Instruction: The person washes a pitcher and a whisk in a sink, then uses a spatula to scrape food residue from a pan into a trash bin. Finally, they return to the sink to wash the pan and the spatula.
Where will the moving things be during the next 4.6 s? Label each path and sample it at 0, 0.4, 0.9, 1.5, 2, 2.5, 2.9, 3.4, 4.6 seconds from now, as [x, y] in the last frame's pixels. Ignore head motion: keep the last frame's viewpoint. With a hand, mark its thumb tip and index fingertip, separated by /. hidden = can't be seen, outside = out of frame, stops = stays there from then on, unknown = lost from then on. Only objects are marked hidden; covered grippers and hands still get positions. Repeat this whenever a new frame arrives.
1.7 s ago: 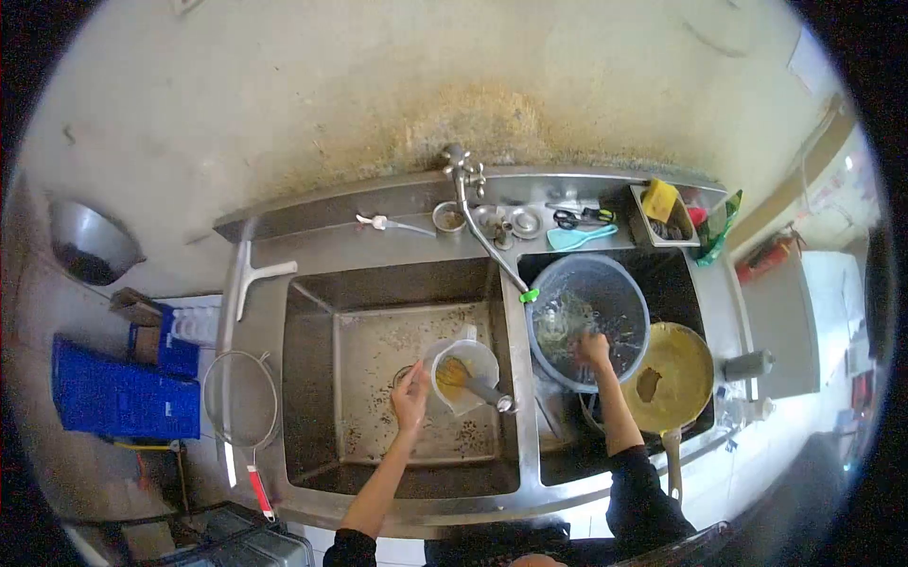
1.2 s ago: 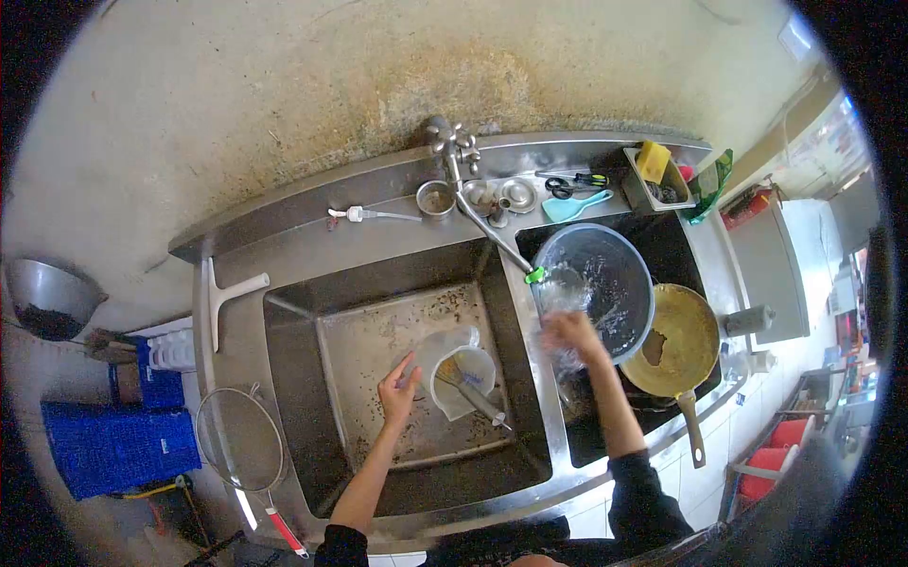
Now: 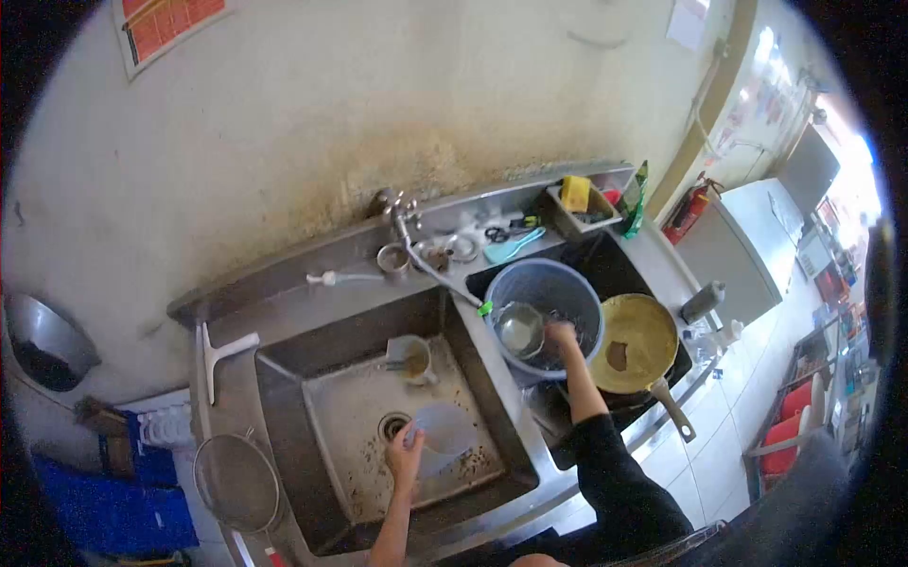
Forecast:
large translucent bluish pitcher: [441, 434] [466, 410] [446, 425] [458, 424] [470, 396] [430, 441] [399, 480] [394, 481] [435, 454]
yellow sponge: [575, 193] [575, 193] [570, 192] [555, 206] [510, 345] [419, 437] [441, 440] [466, 442] [417, 453]
left hand: [422, 432]/[409, 423] [456, 406]/[442, 395] [432, 438]/[418, 433] [456, 431]/[439, 431] [486, 419]/[445, 394] [475, 475]/[470, 445] [438, 446]/[412, 423] [438, 458]/[420, 437] [489, 483]/[481, 452]
right hand: [546, 322]/[544, 331] [544, 322]/[546, 331] [578, 195]/[596, 186] [561, 198]/[569, 201] [530, 331]/[518, 324] [434, 468]/[423, 459] [428, 439]/[424, 431] [466, 439]/[466, 433] [432, 431]/[424, 432]

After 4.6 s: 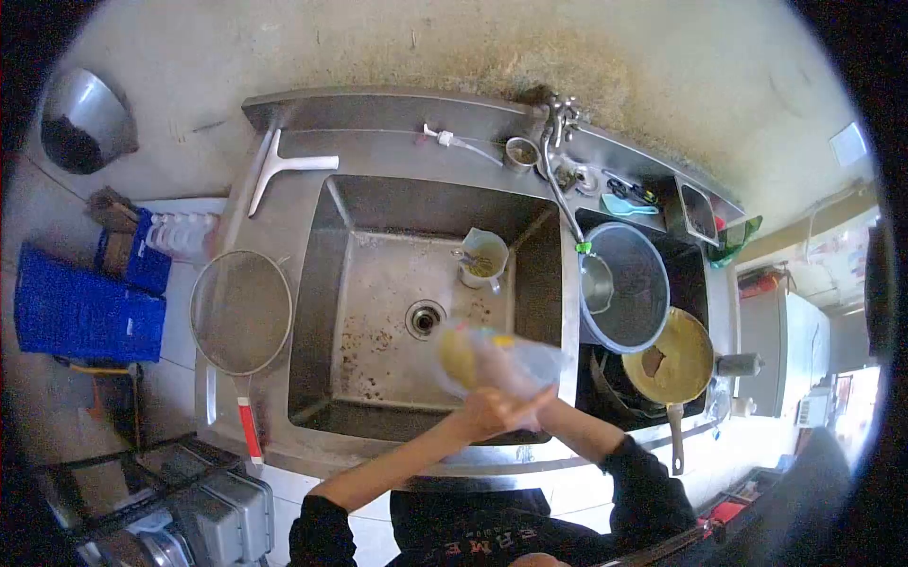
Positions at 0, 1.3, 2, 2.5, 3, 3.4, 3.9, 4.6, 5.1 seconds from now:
large translucent bluish pitcher: [499, 366] [513, 394] [441, 361] [464, 380] [369, 265] [362, 275] stops
metal whisk: [472, 259] [472, 259] [472, 259] [472, 259] [469, 257] [457, 265] [487, 338] [468, 389] [464, 387]
yellow sponge: [457, 354] hidden [563, 328] [453, 338] [482, 245] [464, 251] [499, 368] [460, 316] [473, 299]
left hand: [539, 421]/[557, 385] [538, 424]/[550, 363] [419, 329]/[395, 293] [385, 316]/[394, 333] [379, 282]/[353, 279] [407, 294]/[377, 285] [480, 301]/[502, 312] [458, 347]/[485, 372] [458, 365]/[484, 379]
right hand: [503, 340]/[488, 336] [500, 394]/[487, 385] [562, 351]/[553, 326] [468, 363]/[453, 359] [470, 237]/[486, 239] [449, 253]/[456, 246] [501, 357]/[508, 340] [468, 350]/[448, 343] [489, 300]/[472, 280]

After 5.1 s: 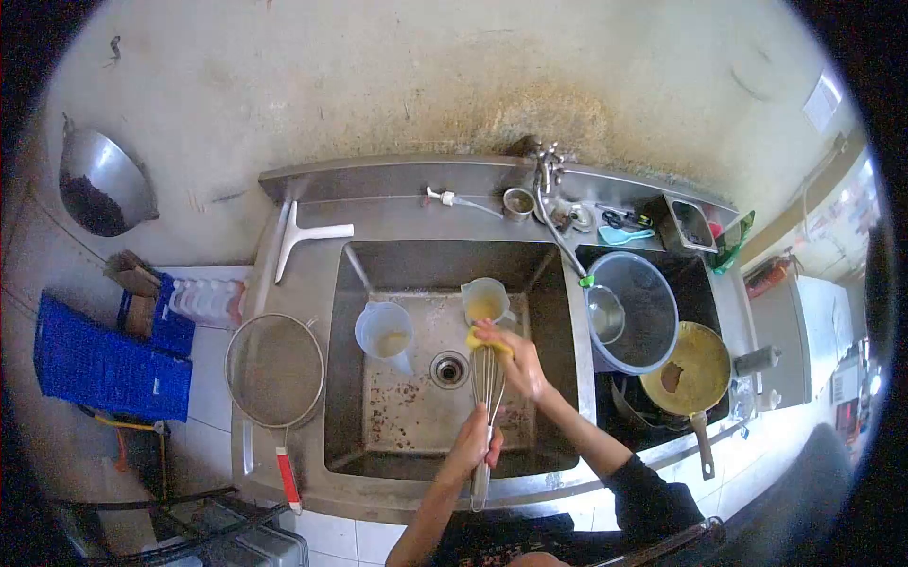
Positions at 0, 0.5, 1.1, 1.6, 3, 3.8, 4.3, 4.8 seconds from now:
smaller clear plastic pitcher: [484, 302] [484, 302] [484, 302] [482, 305] [505, 399] [501, 406] [516, 398] [492, 409]
metal whisk: [485, 418] [477, 408] [480, 408] [435, 426] [401, 414] stops
yellow sponge: [487, 342] [477, 394] [463, 382] [513, 314] [517, 401] hidden hidden [531, 409]
left hand: [479, 401]/[505, 412] [463, 382]/[489, 397] [452, 381]/[476, 381] [412, 401]/[424, 407] [501, 391]/[484, 382] [550, 423]/[526, 410] [537, 390]/[527, 398] [464, 367]/[463, 380]
right hand: [500, 341]/[483, 325] [486, 376]/[478, 366] [473, 380]/[468, 367] [509, 305]/[514, 295] [520, 381]/[521, 379] [521, 402]/[500, 401] [516, 413]/[510, 404] [520, 407]/[521, 398]

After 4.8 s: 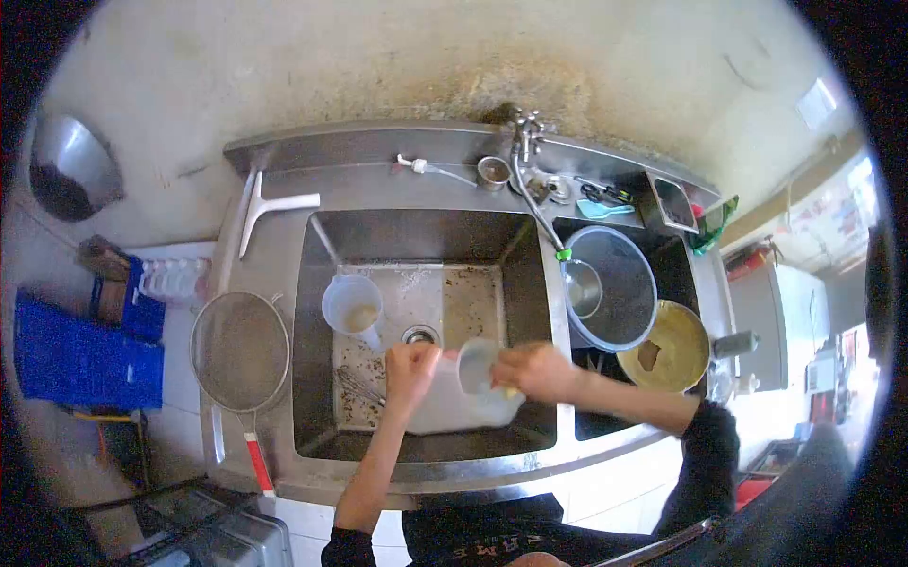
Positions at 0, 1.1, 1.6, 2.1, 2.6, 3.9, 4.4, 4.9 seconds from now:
smaller clear plastic pitcher: [465, 387] [469, 328] [528, 303] [529, 312] [517, 323] [486, 369] [483, 351] [392, 206]
yellow sponge: [506, 387] [674, 194] stops
left hand: [435, 344]/[435, 358] [471, 334]/[461, 343] [522, 317]/[512, 319] [526, 321]/[522, 314] [534, 339]/[525, 341] [439, 338]/[444, 346] [437, 338]/[444, 340] [377, 204]/[361, 201]
right hand: [496, 387]/[497, 377] [709, 198]/[708, 199] [582, 282]/[568, 284] [585, 295]/[574, 301] [601, 292]/[593, 294] [591, 298]/[580, 306] [580, 298]/[572, 304] [629, 296]/[623, 293]

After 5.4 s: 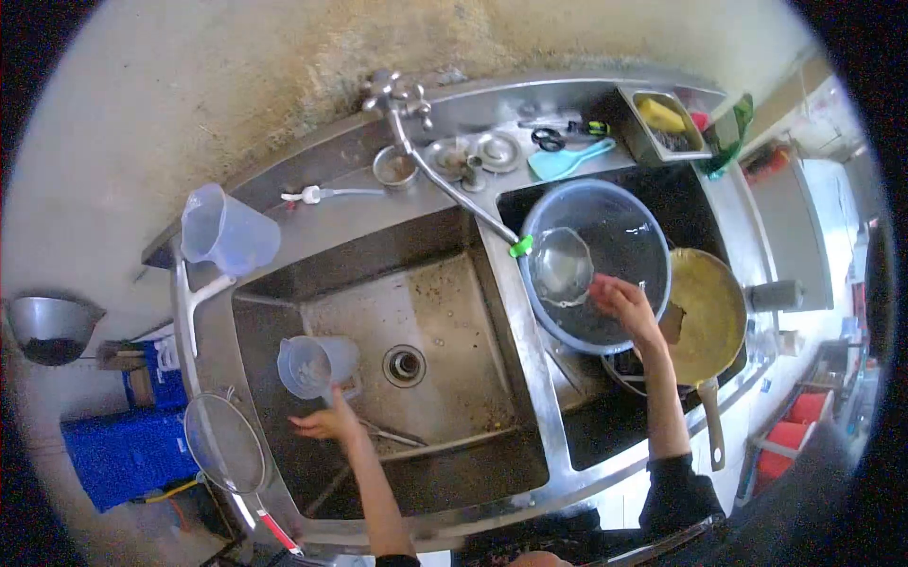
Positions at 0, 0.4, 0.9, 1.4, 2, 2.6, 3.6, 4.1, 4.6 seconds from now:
large translucent bluish pitcher: [316, 366] [375, 362] [464, 370] [459, 363] [466, 388] [421, 367] [396, 408] [396, 436] hidden
smaller clear plastic pitcher: [230, 232] [230, 232] [230, 232] [230, 232] [230, 232] [230, 232] [218, 236] [354, 331] hidden
left hand: [323, 378]/[286, 407] [374, 382]/[360, 384] [457, 395]/[438, 391] [444, 343]/[430, 351] [397, 357]/[408, 367] [363, 371]/[373, 373] [347, 398]/[348, 397] [396, 474]/[395, 473] unknown
right hand: [607, 286]/[597, 279] [589, 286]/[577, 287] [585, 295]/[575, 304] [562, 304]/[544, 316] [567, 331]/[554, 333] [599, 267]/[594, 272] [197, 256]/[179, 243] [442, 354]/[429, 376] unknown

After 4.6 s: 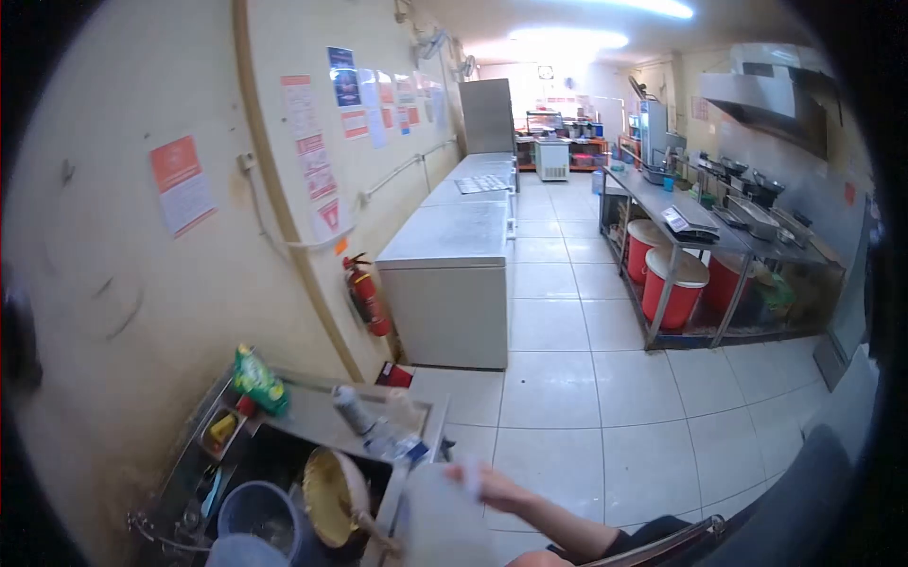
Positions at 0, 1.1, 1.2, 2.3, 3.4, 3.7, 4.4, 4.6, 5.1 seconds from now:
metal whisk: outside outside outside outside outside outside outside outside [380, 419]

